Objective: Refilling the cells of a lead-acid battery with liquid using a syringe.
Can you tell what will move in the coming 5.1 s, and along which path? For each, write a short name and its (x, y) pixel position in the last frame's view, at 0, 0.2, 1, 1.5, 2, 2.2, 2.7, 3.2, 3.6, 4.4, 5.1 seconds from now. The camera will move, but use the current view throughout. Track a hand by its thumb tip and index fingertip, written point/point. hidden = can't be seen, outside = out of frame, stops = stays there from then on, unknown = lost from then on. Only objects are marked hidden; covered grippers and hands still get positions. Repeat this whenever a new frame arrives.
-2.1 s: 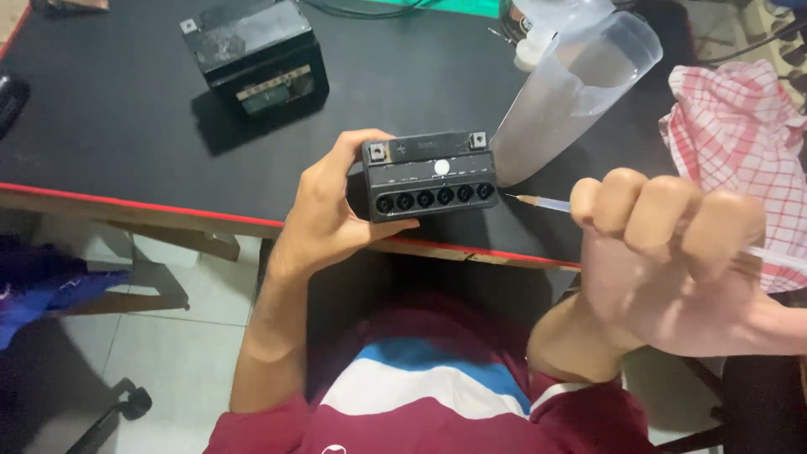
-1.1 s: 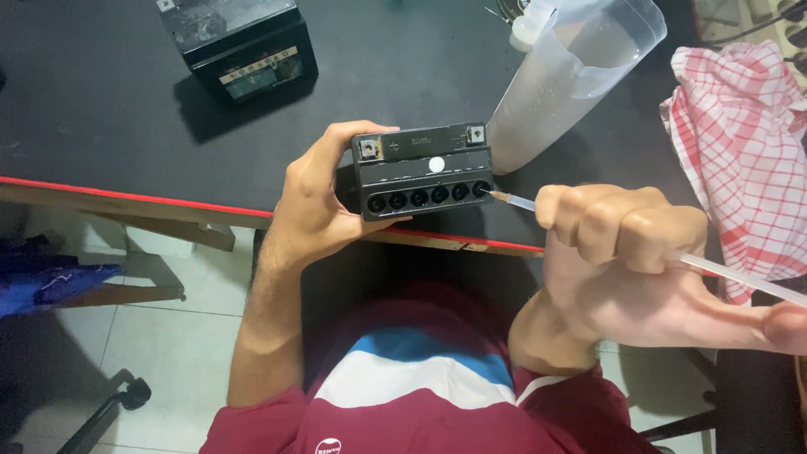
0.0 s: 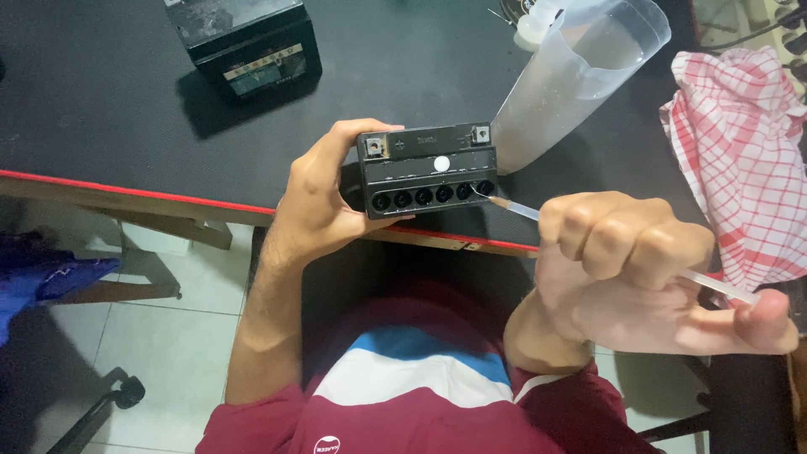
clear plastic syringe with needle: (620, 248) (604, 242) (567, 224) (574, 219) (564, 225) (567, 226) (548, 225) (540, 232) (509, 231) (482, 235) (453, 243)
right hand: (779, 310)/(655, 275) (754, 298)/(634, 269) (667, 266)/(585, 273) (625, 238)/(580, 246) (718, 274)/(591, 255) (699, 265)/(585, 255) (647, 235)/(581, 256) (649, 268)/(576, 273) (592, 257)/(546, 272) (562, 267)/(532, 259) (549, 280)/(511, 266)

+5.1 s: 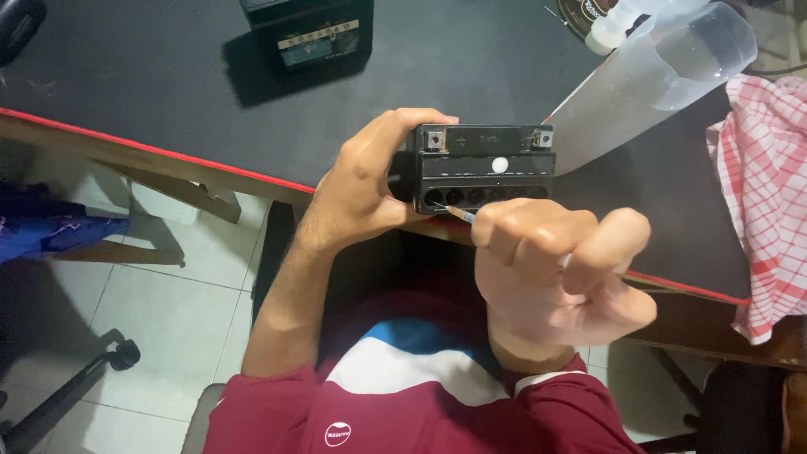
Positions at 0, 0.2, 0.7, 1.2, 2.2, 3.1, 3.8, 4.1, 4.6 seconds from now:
clear plastic syringe with needle: (525, 243) (520, 235) (527, 232) outside (805, 26) outside outside outside outside
black battery with six open cells: (483, 168) (484, 168) (484, 167) (466, 142) (500, 150) stops
left hand: (455, 198)/(446, 125) (457, 199)/(448, 126) (459, 198)/(449, 127) (445, 213)/(441, 101) (706, 32)/(727, 48) (770, 28)/(778, 55) (778, 48)/(771, 59) (779, 56)/(771, 58) (751, 59)/(740, 58)
right hand: (640, 292)/(581, 273) (599, 272)/(570, 267) (613, 265)/(595, 258) outside outside outside outside outside outside

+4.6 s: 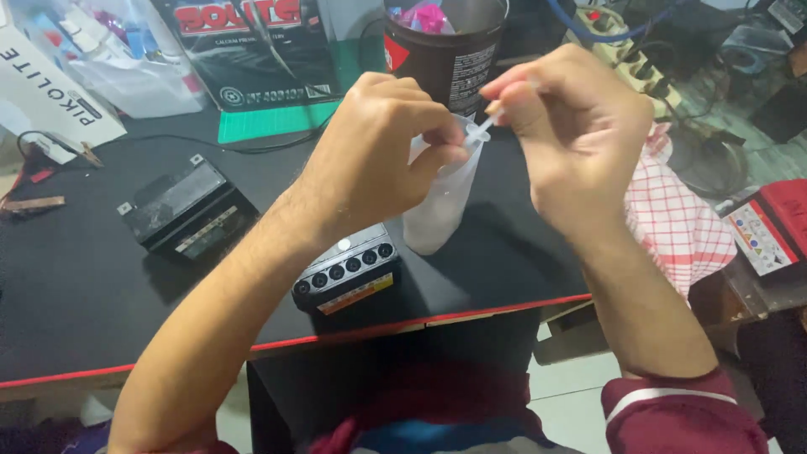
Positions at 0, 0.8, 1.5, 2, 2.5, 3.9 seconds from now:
clear plastic syringe with needle: (472, 137) (474, 135) (477, 131) (482, 132) (497, 132) (488, 127)
left hand: (458, 153)/(448, 157) (452, 150)/(450, 155) (453, 157)/(451, 147) (448, 152)/(452, 152) (462, 155)/(466, 150) (461, 150)/(455, 151)
right hand: (507, 77)/(492, 99) (538, 72)/(518, 81) (505, 85)/(499, 97) (525, 82)/(517, 94) (549, 80)/(545, 88) (529, 81)/(520, 90)

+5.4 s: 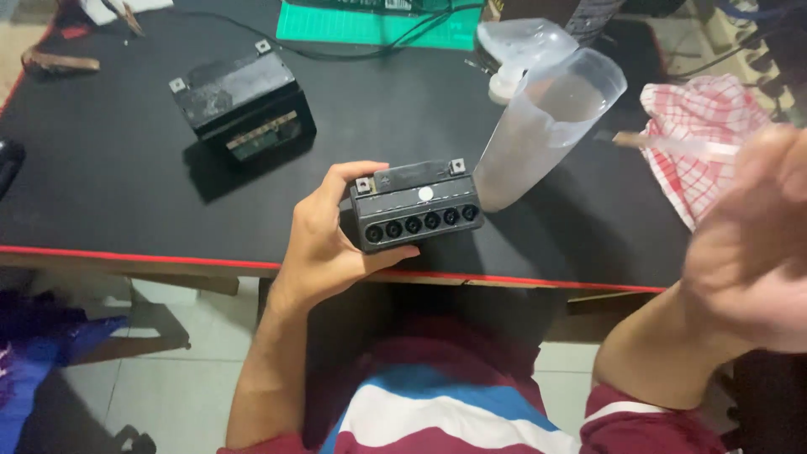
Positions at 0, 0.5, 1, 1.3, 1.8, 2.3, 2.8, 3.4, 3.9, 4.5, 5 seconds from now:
clear plastic syringe with needle: hidden (603, 226) (590, 252) (588, 253) (598, 256) (565, 261) (553, 259) (514, 259) (503, 272) (473, 263) (444, 269)

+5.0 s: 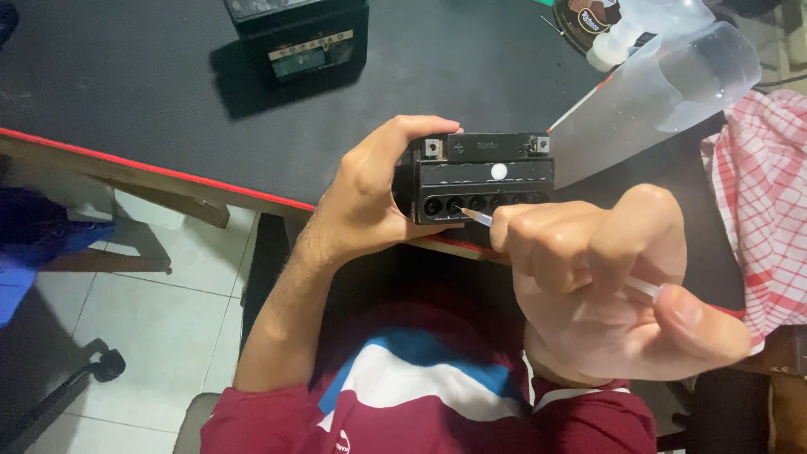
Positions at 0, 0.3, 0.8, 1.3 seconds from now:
clear plastic syringe with needle: (561, 252) (546, 250) (526, 250) (517, 244)
right hand: (664, 302)/(614, 276) (637, 293)/(605, 284) (620, 299)/(592, 285) (550, 274)/(587, 271)

